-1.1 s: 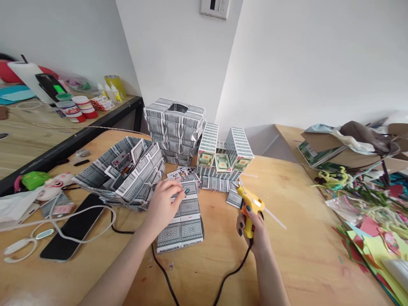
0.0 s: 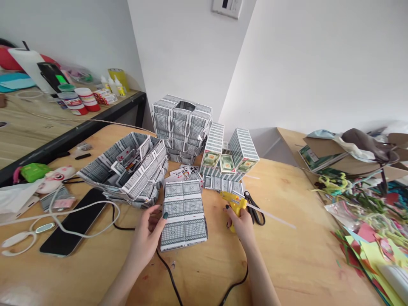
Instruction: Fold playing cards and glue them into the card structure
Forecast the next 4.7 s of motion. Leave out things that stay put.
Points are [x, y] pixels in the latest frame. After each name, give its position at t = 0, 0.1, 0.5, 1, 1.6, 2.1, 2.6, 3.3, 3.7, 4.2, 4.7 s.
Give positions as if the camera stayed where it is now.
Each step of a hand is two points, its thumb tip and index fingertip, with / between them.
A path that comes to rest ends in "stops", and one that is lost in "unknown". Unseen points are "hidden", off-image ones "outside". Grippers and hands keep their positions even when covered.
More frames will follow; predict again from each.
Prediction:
yellow hot glue gun: [236, 204] [236, 204] [241, 203] [235, 203] [238, 204] [239, 206] [239, 205] [273, 205] [311, 214] [301, 212] [305, 214]
left hand: [166, 217]/[160, 207] [165, 217]/[160, 208] [165, 220]/[160, 210] [164, 221]/[160, 211] [164, 221]/[161, 209] [205, 200]/[207, 193] [205, 196]/[208, 194] [203, 194]/[206, 194] [206, 192]/[210, 193] [211, 189]/[214, 191] [250, 189]/[252, 192]
right hand: [227, 207]/[228, 214] [227, 207]/[227, 213] [234, 207]/[230, 211] [227, 206]/[225, 211] [230, 206]/[228, 210] [234, 213]/[227, 218] [234, 213]/[226, 217] [270, 213]/[266, 208] [310, 227]/[310, 218] [299, 224]/[296, 216] [300, 224]/[299, 217]

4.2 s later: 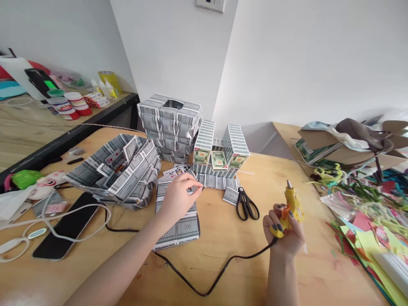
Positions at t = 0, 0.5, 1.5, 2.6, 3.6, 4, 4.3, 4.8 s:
yellow hot glue gun: [291, 205] [295, 207] [248, 206] [232, 206] [221, 200] [219, 199] stops
shallow playing-card box: [181, 219] [181, 219] [181, 219] [178, 207] [165, 186] [163, 186] stops
left hand: [200, 187]/[204, 188] [240, 184]/[242, 188] [161, 216]/[147, 200] [175, 208]/[175, 192] [162, 189]/[167, 184] stops
right hand: [289, 217]/[287, 209] [290, 217]/[289, 210] [247, 211]/[240, 209] [223, 214]/[222, 211] [210, 210]/[210, 213] [210, 210]/[210, 207] [209, 209]/[213, 210] [209, 207]/[214, 211]

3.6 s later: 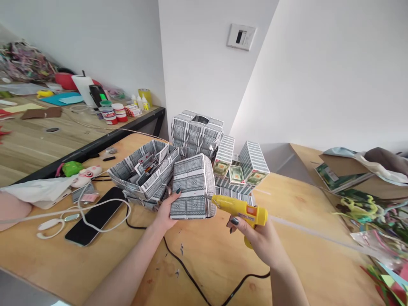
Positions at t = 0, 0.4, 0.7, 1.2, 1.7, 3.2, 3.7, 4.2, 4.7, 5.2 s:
yellow hot glue gun: [242, 210] [240, 209] [239, 209] [237, 208] [238, 209] [239, 214] [240, 218] [275, 209] [297, 203] [288, 210]
right hand: [232, 219]/[231, 222] [231, 219]/[230, 217] [230, 218]/[232, 220] [230, 216]/[233, 221] [230, 217]/[233, 222] [233, 223]/[234, 228] [233, 228]/[235, 232] unknown

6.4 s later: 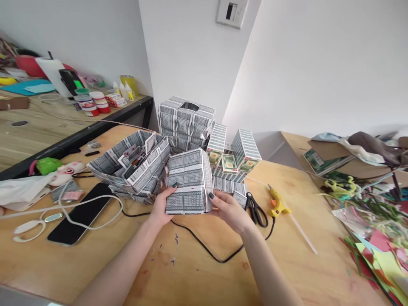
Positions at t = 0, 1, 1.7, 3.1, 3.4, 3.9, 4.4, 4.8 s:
shallow playing-card box: [189, 182] [190, 182] [189, 181] [188, 180] [188, 180] [190, 181] [196, 188] [198, 197]
left hand: [177, 188]/[179, 185] [183, 191]/[182, 181] [184, 189]/[178, 176] [182, 188]/[178, 178] [182, 189]/[179, 179] [184, 189]/[182, 182] [185, 196]/[162, 173] [206, 209]/[218, 192]
right hand: [212, 196]/[205, 196] [209, 198]/[205, 193] [211, 196]/[209, 182] [203, 207]/[205, 202] [204, 208]/[206, 204] [206, 208]/[206, 203] [215, 206]/[213, 199] [216, 214]/[212, 209]

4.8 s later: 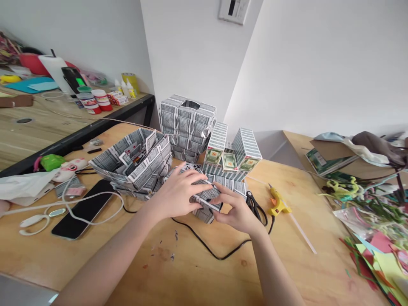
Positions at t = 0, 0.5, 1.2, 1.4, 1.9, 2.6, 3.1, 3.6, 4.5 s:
left hand: [205, 207]/[217, 190] [203, 205]/[214, 196] [204, 204]/[212, 200] stops
right hand: [215, 212]/[211, 207] [217, 212]/[213, 202] [218, 211]/[214, 199] [225, 212]/[225, 195] [209, 225]/[199, 217] [209, 224]/[203, 219] [209, 225]/[204, 220] [209, 230]/[206, 226] [222, 228]/[216, 223]

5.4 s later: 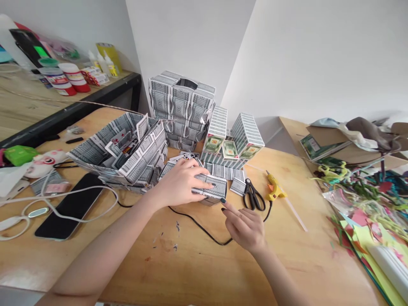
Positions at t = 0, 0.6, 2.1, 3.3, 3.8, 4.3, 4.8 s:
right hand: [230, 217]/[223, 215] [234, 217]/[226, 213] [227, 218]/[221, 213] [229, 217]/[222, 208] [240, 207]/[236, 196] [239, 206]/[239, 198] [238, 200]/[239, 194]

